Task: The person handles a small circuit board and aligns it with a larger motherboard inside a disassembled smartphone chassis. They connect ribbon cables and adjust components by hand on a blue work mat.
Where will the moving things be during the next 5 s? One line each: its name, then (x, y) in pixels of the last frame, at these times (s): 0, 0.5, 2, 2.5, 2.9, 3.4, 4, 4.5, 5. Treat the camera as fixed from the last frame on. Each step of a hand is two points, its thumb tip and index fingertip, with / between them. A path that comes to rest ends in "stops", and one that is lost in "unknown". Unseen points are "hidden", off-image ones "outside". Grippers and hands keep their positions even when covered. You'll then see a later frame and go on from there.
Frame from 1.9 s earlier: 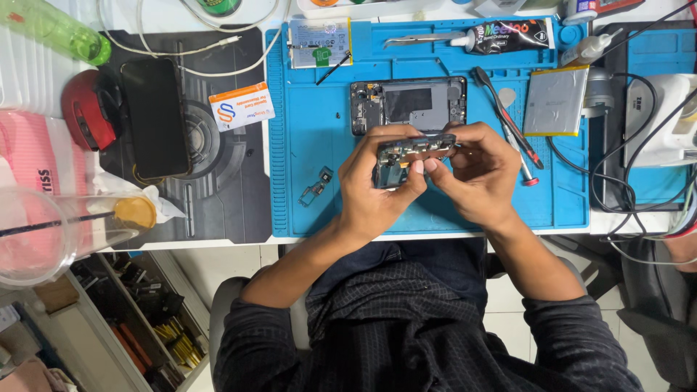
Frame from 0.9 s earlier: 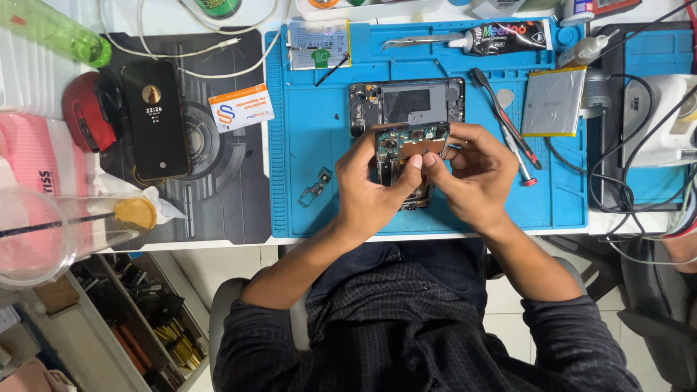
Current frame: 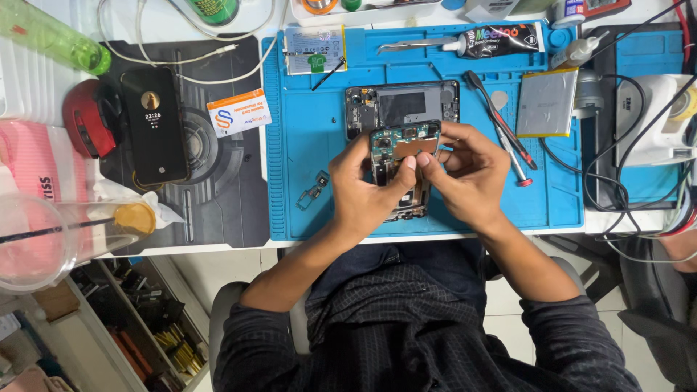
open smartphone chassis with green motherboard: (403, 168) (405, 167) (424, 154) (424, 157) (425, 159) (424, 162) (423, 167) stops
left hand: (414, 160)/(402, 140) (417, 162)/(403, 139) (425, 153)/(424, 127) (426, 141)/(428, 123) (425, 148)/(426, 128) (424, 153)/(426, 133) (423, 156)/(425, 138) stops
right hand: (423, 157)/(432, 125) (425, 157)/(433, 124) (442, 135)/(449, 99) (437, 138)/(452, 101) (439, 144)/(457, 111) (432, 149)/(458, 119) stops

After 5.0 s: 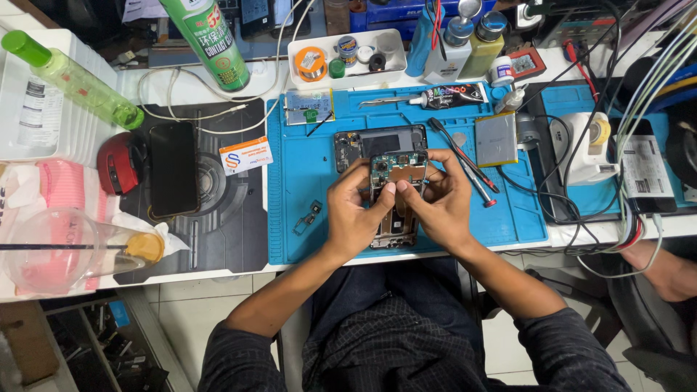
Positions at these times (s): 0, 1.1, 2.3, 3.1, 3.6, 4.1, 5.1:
open smartphone chassis with green motherboard: (396, 199) (390, 196) (393, 195) (392, 198) (391, 200) (394, 198) (391, 183)
left hand: (395, 184)/(395, 174) (392, 181)/(385, 175) (393, 183)/(391, 171) (393, 185)/(394, 172) (395, 188)/(394, 171) (393, 183)/(393, 168) (388, 166)/(388, 152)
right hand: (402, 183)/(417, 155) (404, 182)/(414, 156) (407, 181)/(413, 159) (404, 184)/(414, 162) (404, 184)/(412, 161) (405, 184)/(410, 162) (400, 163)/(402, 142)

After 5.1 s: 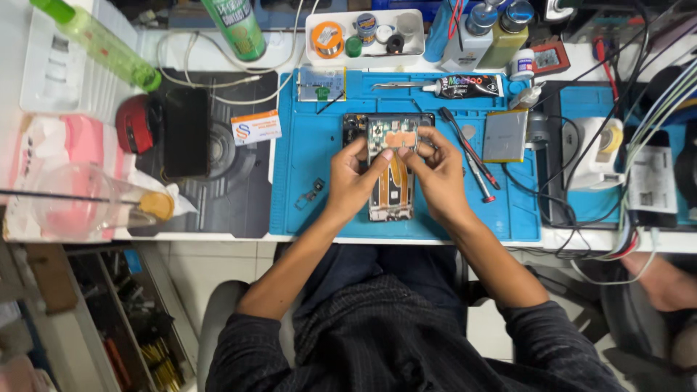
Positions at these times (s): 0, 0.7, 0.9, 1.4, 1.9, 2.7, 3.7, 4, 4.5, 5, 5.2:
open smartphone chassis with green motherboard: (391, 170) (395, 164) (393, 161) (391, 144) (390, 142) (390, 147) (420, 119) (402, 111) (391, 98) stops
left hand: (390, 153)/(391, 139) (390, 148)/(390, 138) (391, 143)/(392, 137) (389, 125)/(392, 118) (391, 126)/(391, 118) (393, 127)/(390, 121) (395, 130)/(397, 111) (374, 118)/(378, 103) (366, 117)/(368, 101) unknown
right hand: (401, 151)/(406, 131) (407, 143)/(404, 124) (405, 142)/(404, 121) (405, 122)/(407, 104) (402, 125)/(404, 101) (401, 126)/(405, 107) (441, 109)/(449, 94) (415, 120)/(432, 88) (413, 116)/(418, 95) stops

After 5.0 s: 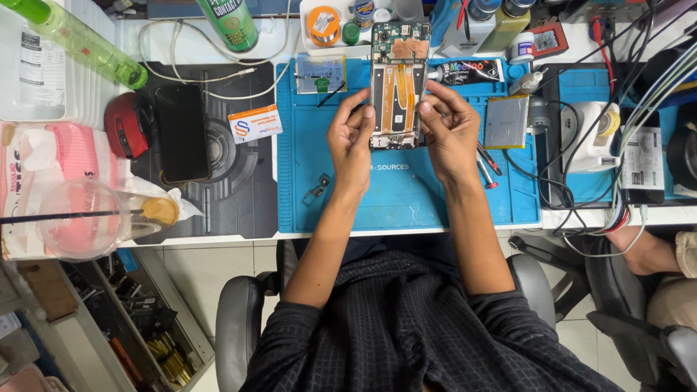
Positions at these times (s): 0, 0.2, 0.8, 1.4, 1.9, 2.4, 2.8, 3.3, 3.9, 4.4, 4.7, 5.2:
open smartphone chassis with green motherboard: (397, 86) (398, 86) (391, 95) (371, 88) (365, 104) (354, 112) (352, 113) (382, 139) (390, 154) stops
right hand: (423, 106)/(425, 83) (423, 105)/(425, 83) (451, 96)/(419, 88) (428, 108)/(428, 72) (422, 111)/(423, 78) (405, 126)/(402, 101) (398, 138)/(389, 105) (433, 117)/(429, 103) (430, 131)/(432, 122) (419, 132)/(424, 124) stops

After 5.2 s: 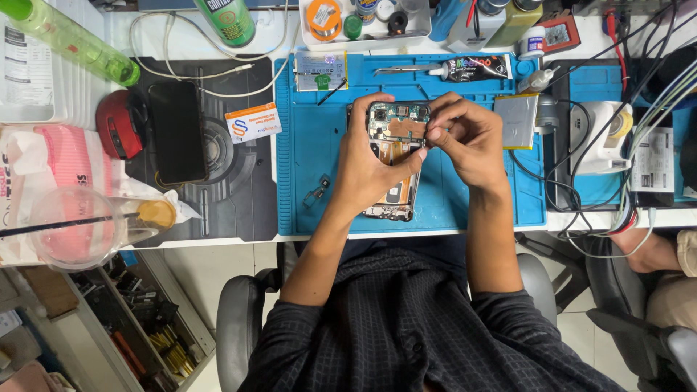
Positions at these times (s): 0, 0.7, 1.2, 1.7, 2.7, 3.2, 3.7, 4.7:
open smartphone chassis with green motherboard: (394, 159) (393, 164) (391, 166) (394, 166) (398, 156) (404, 152) stops
left hand: (425, 151)/(387, 99) (424, 149)/(392, 111) (422, 149)/(397, 124) (424, 153)/(396, 127) (426, 150)/(397, 136) (428, 151)/(399, 138) stops
right hand: (428, 132)/(434, 125) (429, 139)/(436, 132) (426, 142)/(431, 121) (424, 146)/(428, 118) (428, 142)/(432, 128) (432, 142)/(435, 128) (434, 141)/(438, 132) (437, 144)/(433, 130)

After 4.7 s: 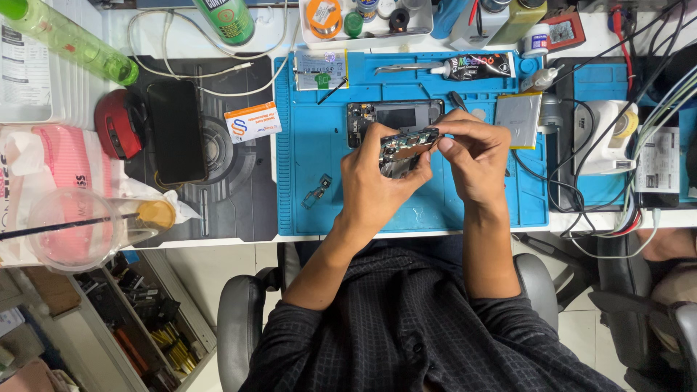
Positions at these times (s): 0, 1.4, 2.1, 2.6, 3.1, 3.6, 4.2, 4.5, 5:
open smartphone chassis with green motherboard: (406, 154) (406, 156) (408, 157) (405, 157) (399, 169) (398, 166) (401, 165) (393, 166) (395, 167)
left hand: (431, 153)/(403, 139) (432, 154)/(403, 140) (433, 158)/(405, 145) (433, 158)/(401, 142) (429, 155)/(396, 133) (429, 151)/(396, 130) stops
right hand: (438, 143)/(434, 129) (436, 146)/(437, 130) (435, 146)/(437, 134) (435, 146)/(437, 133) (434, 148)/(433, 130) (429, 139)/(431, 128) (431, 136)/(433, 128) (424, 138)/(422, 123) (426, 132)/(425, 126)

